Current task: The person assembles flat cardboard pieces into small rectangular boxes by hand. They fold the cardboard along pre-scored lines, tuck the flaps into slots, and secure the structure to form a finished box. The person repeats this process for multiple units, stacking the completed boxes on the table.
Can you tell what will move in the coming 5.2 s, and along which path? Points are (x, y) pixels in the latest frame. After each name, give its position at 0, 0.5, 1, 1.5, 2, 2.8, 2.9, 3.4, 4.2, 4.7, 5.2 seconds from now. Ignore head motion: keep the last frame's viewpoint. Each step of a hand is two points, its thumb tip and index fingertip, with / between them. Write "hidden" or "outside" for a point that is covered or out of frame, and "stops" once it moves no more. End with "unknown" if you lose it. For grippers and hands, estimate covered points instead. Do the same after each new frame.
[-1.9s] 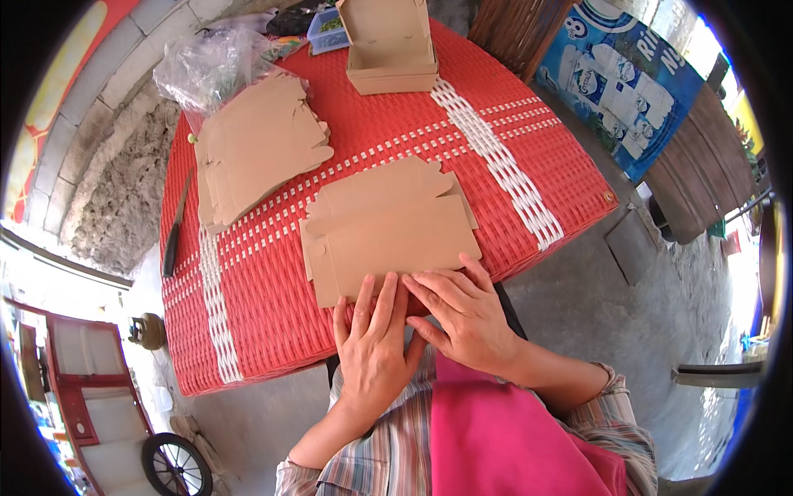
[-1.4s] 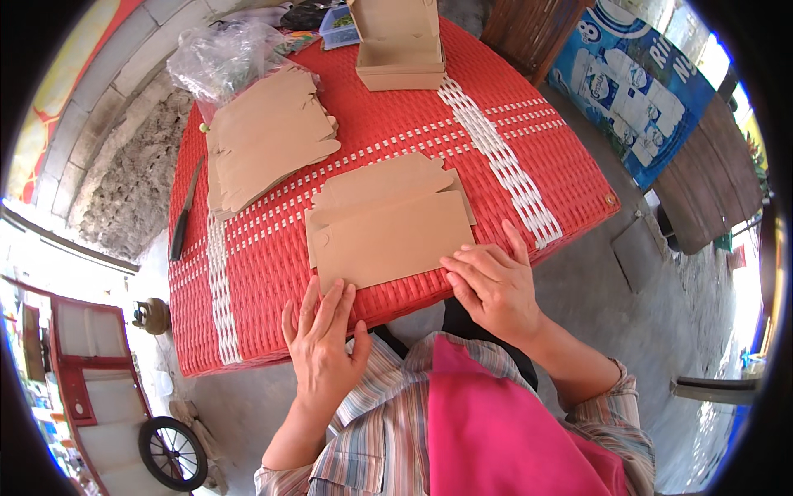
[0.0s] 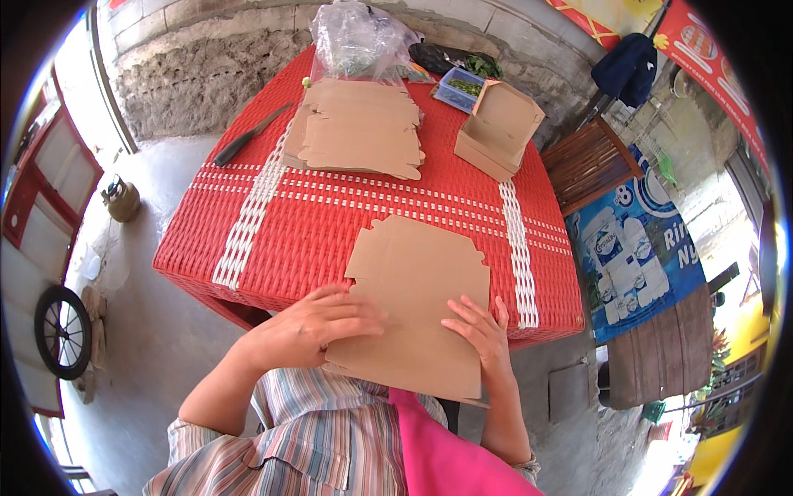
brown cardboard box blank: (413, 306) (418, 276) (428, 248) (419, 247) (421, 248) (460, 203) (473, 200) (419, 217) (418, 229) (420, 222) (414, 225)
left hand: (338, 357)/(375, 331) (370, 319)/(384, 284) (394, 276)/(369, 201) (407, 317)/(416, 290) (389, 311)/(396, 289) (402, 232)/(399, 232) (402, 224)/(403, 228) (387, 296)/(415, 252) (376, 316)/(382, 293) (387, 277)/(387, 244) (390, 316)/(401, 293)
right hand: (452, 341)/(445, 323) (465, 317)/(468, 301) (457, 291)/(494, 247) (427, 321)/(423, 297) (453, 317)/(451, 302) (502, 289)/(510, 263) (480, 278)/(496, 248) (460, 297)/(440, 280) (442, 320)/(438, 299) (443, 297)/(436, 271) (424, 320)/(411, 301)

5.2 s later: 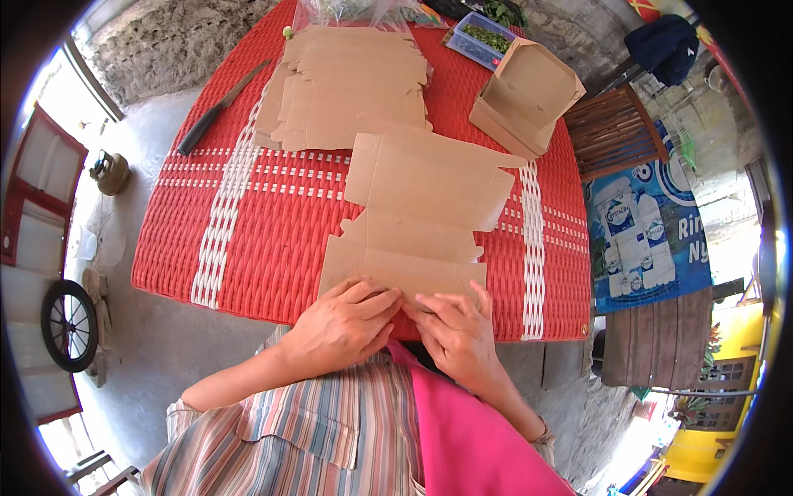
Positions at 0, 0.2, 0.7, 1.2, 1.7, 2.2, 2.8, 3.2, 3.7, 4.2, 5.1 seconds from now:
brown cardboard box blank: (416, 218) (417, 219) (414, 221) (420, 213) (420, 215) (417, 218) (431, 223) (442, 249) (445, 259) stops
left hand: (385, 326)/(397, 302) (370, 324)/(386, 301) (343, 317)/(351, 288) (352, 294)/(353, 279) (359, 304)/(363, 292) (358, 304)/(361, 290) (358, 295)/(366, 289) (320, 285)/(348, 265) (325, 316)/(352, 292) (375, 324)/(384, 291) (385, 307)/(388, 293)
right hand: (422, 327)/(409, 307) (434, 326)/(428, 311) (458, 314)/(464, 291) (460, 304)/(471, 294) (455, 312)/(463, 301) (455, 311)/(463, 287) (453, 316)/(453, 311) (407, 356)/(409, 337) (440, 342)/(436, 303) (421, 321)/(422, 301) (425, 328)/(412, 304)

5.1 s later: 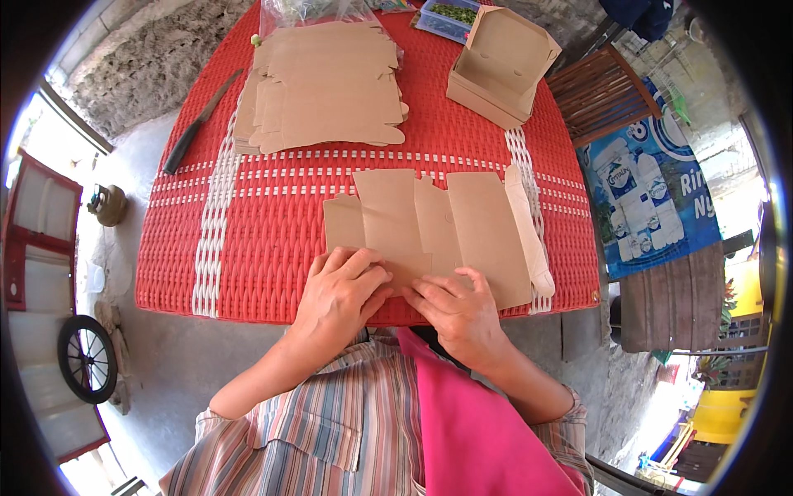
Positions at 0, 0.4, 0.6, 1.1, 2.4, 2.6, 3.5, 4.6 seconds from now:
brown cardboard box blank: (436, 238) (437, 238) (408, 241) (402, 241) (393, 241) (393, 240) (365, 241) (373, 232)
left hand: (384, 295)/(384, 280) (380, 287)/(380, 272) (339, 279)/(342, 262) (388, 325)/(393, 283) (385, 295)/(397, 262) (385, 293)/(398, 260) (396, 331)/(400, 310) (393, 302)/(400, 288)
right hand: (427, 311)/(410, 288) (461, 302)/(447, 279) (448, 325)/(448, 281) (412, 333)/(410, 291) (411, 320)/(403, 300) (426, 317)/(420, 296) (434, 332)/(433, 314) (435, 326)/(414, 310)

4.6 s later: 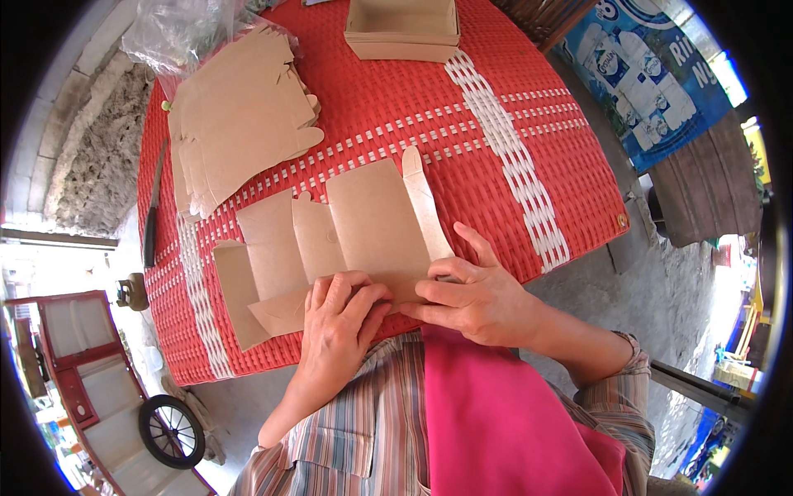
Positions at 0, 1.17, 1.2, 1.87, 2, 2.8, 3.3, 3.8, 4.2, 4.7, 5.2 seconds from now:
brown cardboard box blank: (335, 246) (337, 245) (338, 245) (337, 247) (361, 257) (613, 109) (475, 193) (457, 203) (455, 220) (452, 224) (455, 229)
left hand: (384, 307)/(384, 293) (377, 303)/(377, 291) (377, 304)/(377, 291) (381, 318)/(380, 304) (383, 339)/(388, 336) (355, 343)/(330, 332) (339, 314)/(341, 266) (374, 293)/(374, 278) (358, 297)/(355, 290) (369, 324)/(364, 291) (372, 331)/(367, 291)
right hand: (437, 319)/(408, 310) (450, 283)/(446, 267) (451, 285)/(445, 269) (486, 269)/(479, 237) (489, 247)/(478, 204) (693, 226)/(704, 225) (385, 282)/(363, 243) (425, 300)/(411, 264) (419, 331)/(409, 297) (428, 329)/(410, 300) (440, 325)/(421, 296)

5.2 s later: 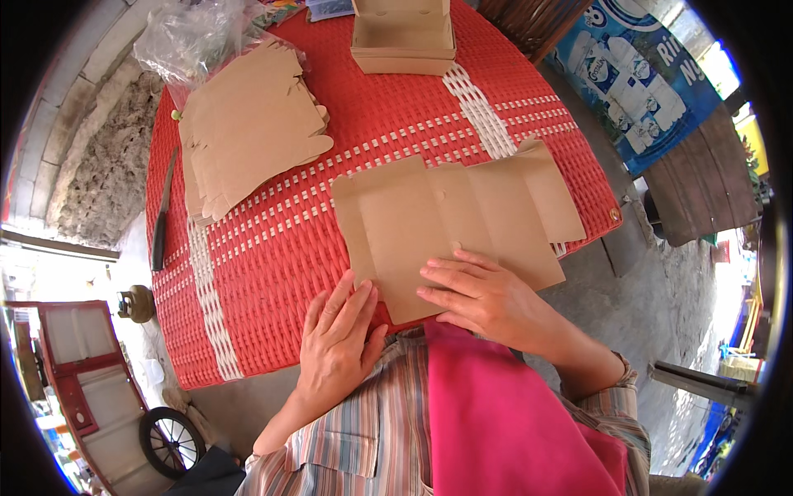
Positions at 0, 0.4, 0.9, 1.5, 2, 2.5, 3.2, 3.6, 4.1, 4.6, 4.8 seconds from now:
brown cardboard box blank: (456, 229) (454, 232) (444, 222) (440, 224) (405, 237) (383, 249) (375, 243) (382, 242) (381, 245) (368, 250) (369, 245)
left hand: (380, 331)/(375, 291) (393, 324)/(385, 308) (385, 302)/(382, 285) (393, 339)/(397, 300) (349, 337)/(349, 306) (402, 336)/(402, 309) (389, 293)/(386, 278) (393, 321)/(405, 285) (401, 325)/(409, 284) (391, 322)/(388, 291) (412, 315)/(408, 283)
right hand: (446, 320)/(426, 293) (437, 322)/(426, 308) (421, 285)/(415, 273) (426, 324)/(420, 300) (468, 308)/(450, 270) (451, 314)/(432, 292) (431, 272)/(407, 248) (442, 313)/(437, 299) (461, 315)/(452, 288) (485, 301)/(478, 265) (473, 289)/(467, 277)

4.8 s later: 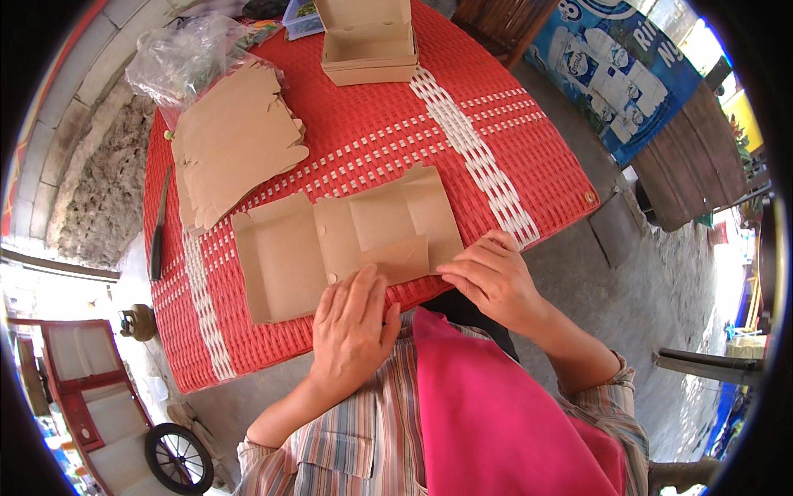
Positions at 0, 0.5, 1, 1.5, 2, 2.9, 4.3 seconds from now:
brown cardboard box blank: (346, 243) (348, 242) (354, 241) (348, 234) (322, 213) (261, 168) (281, 185)
left hand: (392, 308)/(385, 277) (402, 300)/(397, 265) (382, 294)/(380, 283) (362, 287)/(359, 277) (330, 227)/(340, 231) (254, 140)/(261, 144) (290, 166)/(297, 168)
right hand: (449, 279)/(441, 267) (445, 266)/(443, 231) (454, 274)/(452, 265) (442, 255)/(436, 243) (371, 248)/(353, 234) (312, 182)/(280, 163) (315, 160)/(327, 148)

